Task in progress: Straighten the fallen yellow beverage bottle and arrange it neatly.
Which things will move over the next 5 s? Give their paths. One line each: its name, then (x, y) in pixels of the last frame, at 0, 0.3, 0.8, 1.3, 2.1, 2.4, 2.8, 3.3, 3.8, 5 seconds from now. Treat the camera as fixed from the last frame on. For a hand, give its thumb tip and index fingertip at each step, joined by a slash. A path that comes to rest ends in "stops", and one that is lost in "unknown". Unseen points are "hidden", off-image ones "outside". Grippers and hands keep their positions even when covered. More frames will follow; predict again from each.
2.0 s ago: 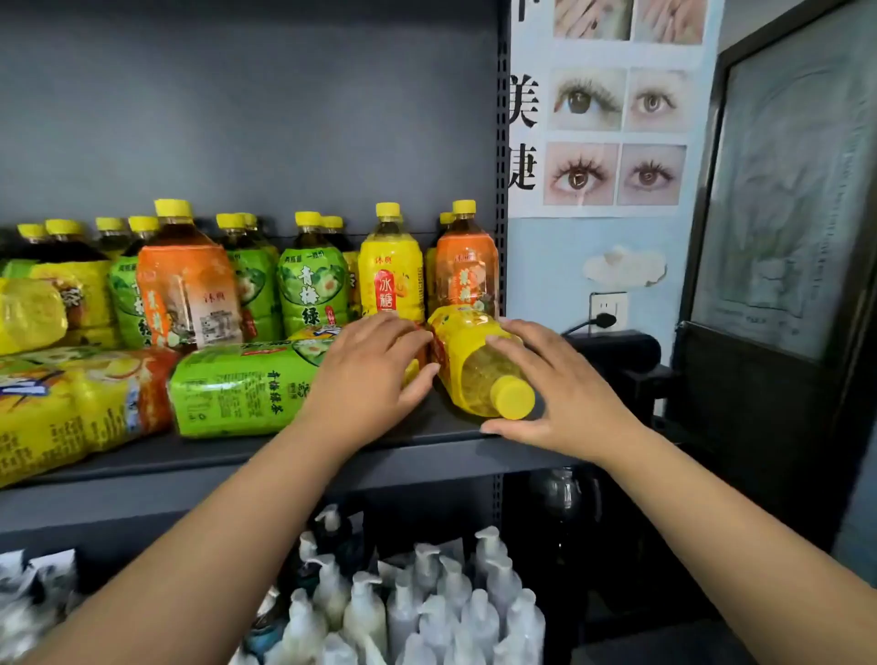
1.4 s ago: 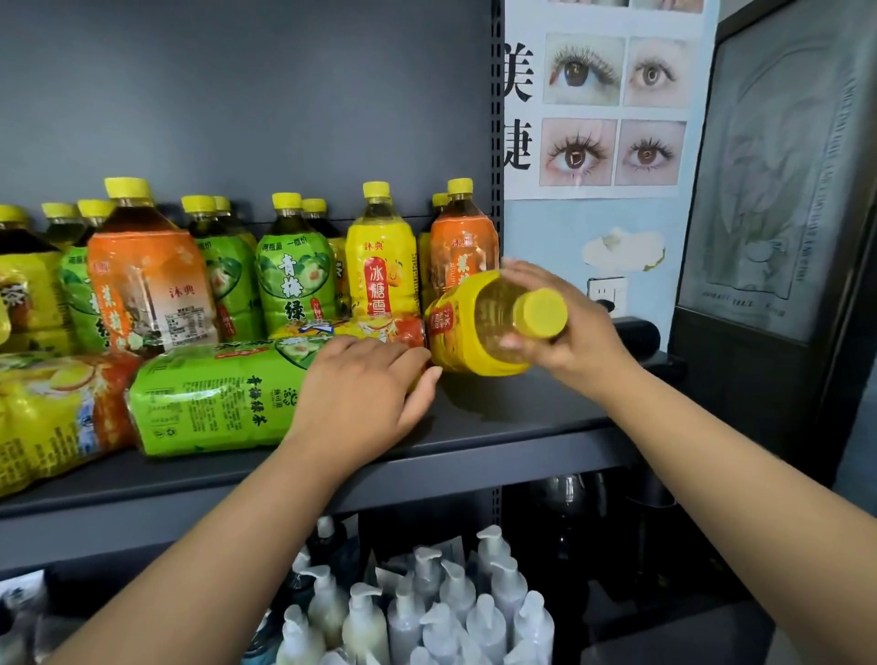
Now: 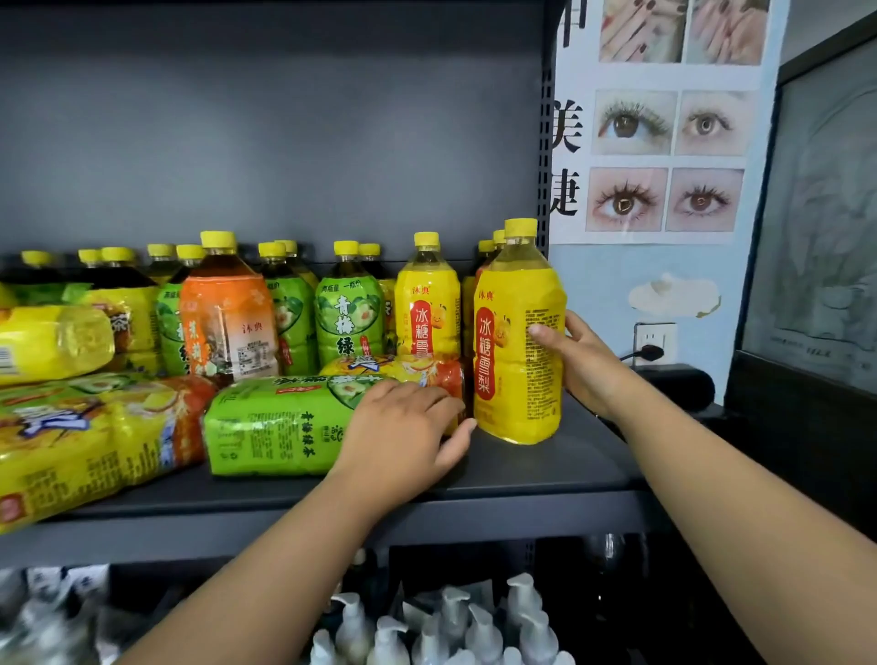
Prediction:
green plum tea bottle: (308, 425) (308, 425) (330, 422) (306, 401) (232, 365) (235, 362) (230, 361) (228, 359) (218, 361) (245, 359)
yellow iced tea bottle: (397, 372) (397, 372) (397, 372) (397, 372) (397, 372) (358, 393) (364, 392) (371, 355) (398, 353) (415, 349)
left hand: (467, 420)/(448, 424) (424, 422)/(406, 389) (388, 475)/(367, 365) (357, 449)/(329, 339) (262, 334)/(165, 301) (287, 366)/(172, 310) (281, 363)/(164, 313) (281, 360)/(165, 313) (329, 385)/(300, 333) (271, 408)/(196, 347)
right hand: (514, 324)/(522, 306) (520, 324)/(542, 301) (433, 413)/(442, 388) (393, 344)/(396, 358) (345, 346)/(358, 346) (330, 390)/(358, 344) (333, 400)/(365, 340) (351, 319)/(394, 302) (384, 321)/(445, 320) (247, 366)/(311, 343)

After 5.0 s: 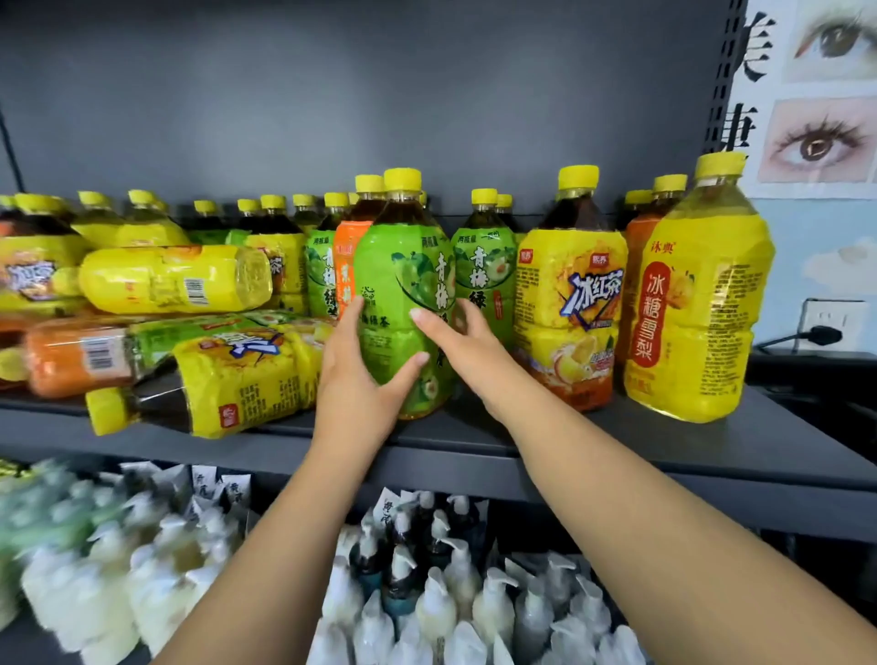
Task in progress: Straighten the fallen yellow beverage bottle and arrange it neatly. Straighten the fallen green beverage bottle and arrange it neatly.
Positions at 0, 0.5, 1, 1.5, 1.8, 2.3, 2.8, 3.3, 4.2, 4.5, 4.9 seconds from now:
green plum tea bottle: (403, 302) (461, 299) (442, 295) stops
yellow iced tea bottle: (236, 378) (236, 378) (245, 375) (227, 371) (210, 334) (295, 301) (329, 305) (293, 288) stops
green plum tea bottle: (192, 333) (192, 333) (192, 333) (192, 333) (192, 333) (192, 333) (192, 333) (192, 333) (148, 362) (58, 387) (90, 466)
left hand: (424, 352)/(358, 287) (448, 354)/(398, 287) (197, 365)/(217, 327) (148, 403)/(161, 352) (130, 319)/(141, 273) (281, 190)/(283, 196) (314, 221)/(313, 200) (129, 313)/(151, 298) (18, 362)/(89, 321) outside/(51, 347) outside/(87, 436)
right hand: (405, 309)/(452, 292) (442, 316)/(506, 296) (308, 360)/(322, 294) (220, 428)/(252, 322) (202, 388)/(262, 279) (287, 279)/(318, 243) (316, 283)/(371, 265) (196, 326)/(225, 290) (97, 367)/(114, 331) outside/(66, 337) (52, 457)/(127, 435)

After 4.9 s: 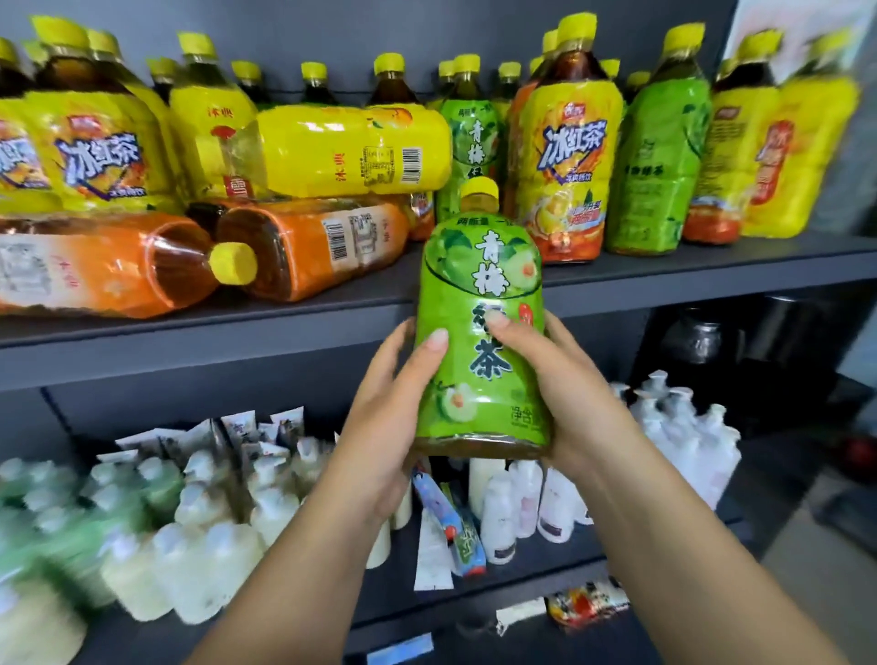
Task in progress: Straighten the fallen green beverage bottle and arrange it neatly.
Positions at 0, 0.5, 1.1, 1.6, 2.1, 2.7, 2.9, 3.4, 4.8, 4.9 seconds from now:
green plum tea bottle: (482, 329) (483, 149) (476, 171) (472, 178) (472, 178) (472, 178) (472, 178) (472, 178) (478, 173) (479, 170)
yellow pear drink bottle: (340, 149) (340, 149) (340, 149) (340, 149) (333, 155) (339, 149) (340, 127) (393, 150) (424, 147) (424, 144)
left hand: (454, 340)/(453, 307) (477, 182)/(464, 122) (470, 226)/(440, 160) (349, 140)/(323, 133) (250, 222)/(250, 193) (246, 141)/(251, 126) (258, 68)/(266, 65) (389, 33)/(373, 51) (454, 100)/(468, 61) (462, 94)/(468, 64)
right hand: (479, 318)/(479, 302) (487, 126)/(508, 114) (470, 184)/(509, 118) (451, 74)/outside (234, 140)/(258, 96) (273, 167)/(269, 128) (293, 123)/(299, 100) (345, 117)/(405, 79) (442, 130)/(464, 61) (445, 135)/(475, 60)

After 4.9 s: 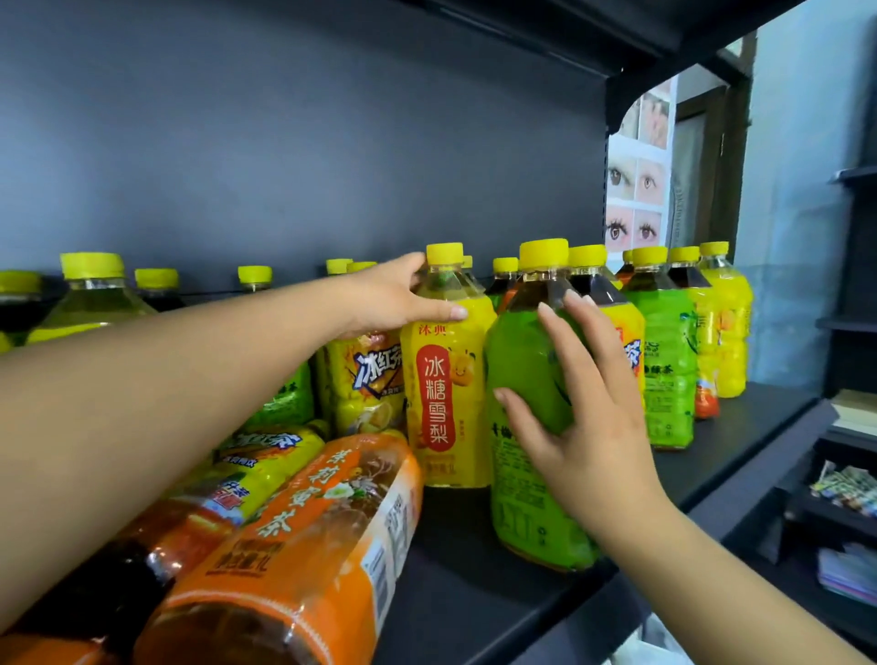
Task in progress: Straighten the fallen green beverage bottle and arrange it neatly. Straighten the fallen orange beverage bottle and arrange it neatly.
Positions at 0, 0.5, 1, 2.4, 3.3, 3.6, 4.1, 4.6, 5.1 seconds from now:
green plum tea bottle: (548, 418) (534, 414) (550, 400) stops
orange jasmine tea bottle: (302, 555) (302, 555) (328, 570) (447, 654) (580, 661) (454, 395) (414, 438) (429, 424) (429, 422)
left hand: (476, 313)/(455, 272) (445, 295)/(435, 288) (257, 560)/(236, 544) outside/(329, 591) outside (506, 551)/(441, 424) (394, 566)/(341, 461) (130, 652)/(79, 614) outside/(95, 570)
right hand: (502, 382)/(538, 303) (492, 379)/(504, 316) (308, 522)/(293, 455) outside/(430, 610) outside (448, 532)/(452, 372) (396, 520)/(461, 363) (399, 481)/(479, 359) (154, 459)/(248, 396)

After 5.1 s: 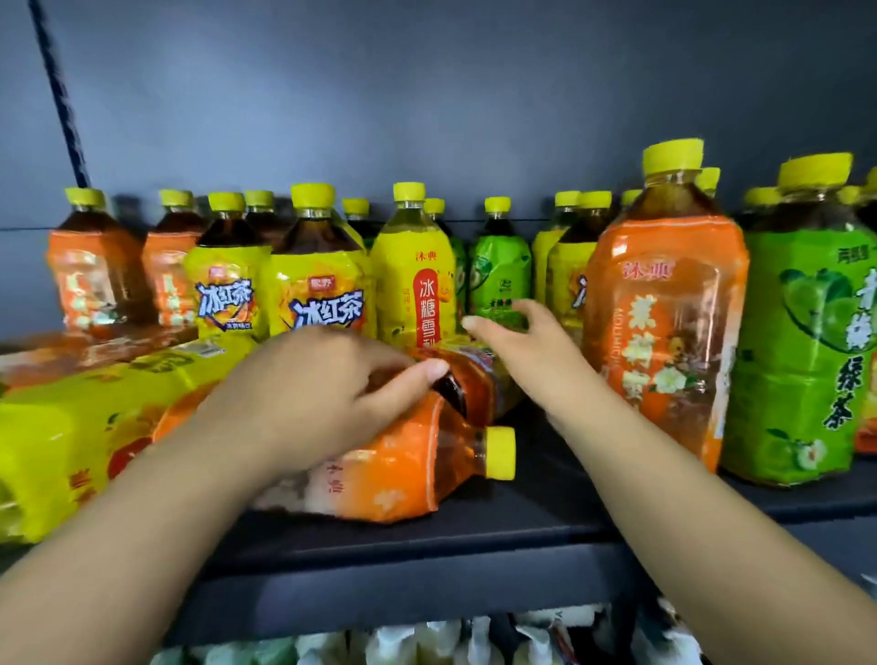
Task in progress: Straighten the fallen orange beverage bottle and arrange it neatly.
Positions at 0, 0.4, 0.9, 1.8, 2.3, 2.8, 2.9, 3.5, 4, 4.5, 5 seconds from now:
yellow iced tea bottle: (473, 377) (474, 365) (466, 346) (440, 315) (471, 312) (432, 320) stops
orange jasmine tea bottle: (336, 452) (336, 452) (336, 452) (336, 452) (336, 452) (336, 452) (314, 459) (348, 398) (311, 346) (333, 354) (428, 339)
left hand: (458, 366)/(438, 365) (467, 371)/(467, 336) (461, 357)/(457, 326) (456, 339)/(419, 313) (479, 327)/(434, 322) (384, 401)/(395, 340) (377, 425)/(373, 363) (363, 502)/(357, 299) (285, 405)/(331, 315) (313, 371)/(322, 318) (433, 383)/(411, 309)
right hand: (454, 318)/(500, 294) (467, 327)/(474, 352) (470, 307)/(500, 309) (419, 294)/(478, 260) (465, 286)/(514, 260) (442, 404)/(455, 332) (429, 466)/(433, 383) (445, 313)/(471, 272) (292, 145)/(332, 127) (316, 253)/(365, 234) (417, 254)/(460, 223)

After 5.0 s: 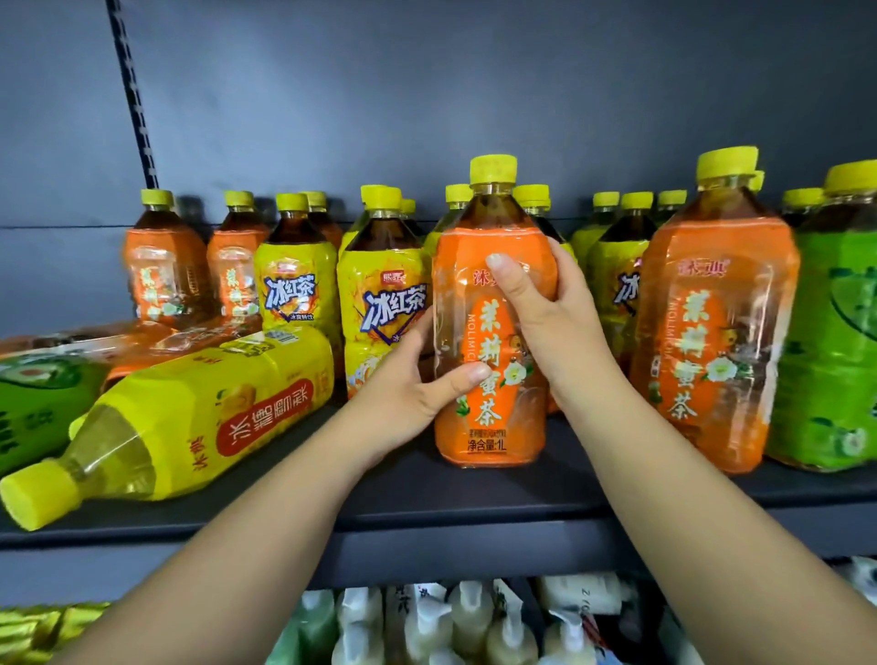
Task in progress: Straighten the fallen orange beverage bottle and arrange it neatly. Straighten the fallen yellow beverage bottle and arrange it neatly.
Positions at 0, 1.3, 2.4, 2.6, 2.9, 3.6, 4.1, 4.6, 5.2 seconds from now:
orange jasmine tea bottle: (491, 329) (401, 334) stops
yellow pear drink bottle: (199, 409) (104, 436) (83, 345) (150, 336) (235, 332) (233, 335) (138, 341) stops
orange jasmine tea bottle: (178, 348) (178, 348) (178, 348) (178, 348) (178, 348) (178, 348) (167, 379) (200, 372) (101, 370)
left hand: (499, 369)/(468, 302) (15, 562)/(64, 507) (107, 435)/(158, 359) (218, 405)/(193, 337) (292, 401)/(233, 325) (264, 400)/(253, 343) (10, 499)/(49, 472) (4, 521)/(51, 501) outside
right hand: (487, 252)/(520, 223) (92, 503)/(125, 404) (121, 193)/(137, 201) (123, 187)/(202, 196) (223, 201)/(316, 196) (239, 262)/(323, 197) (18, 419)/(94, 374) (87, 449)/(105, 377) outside

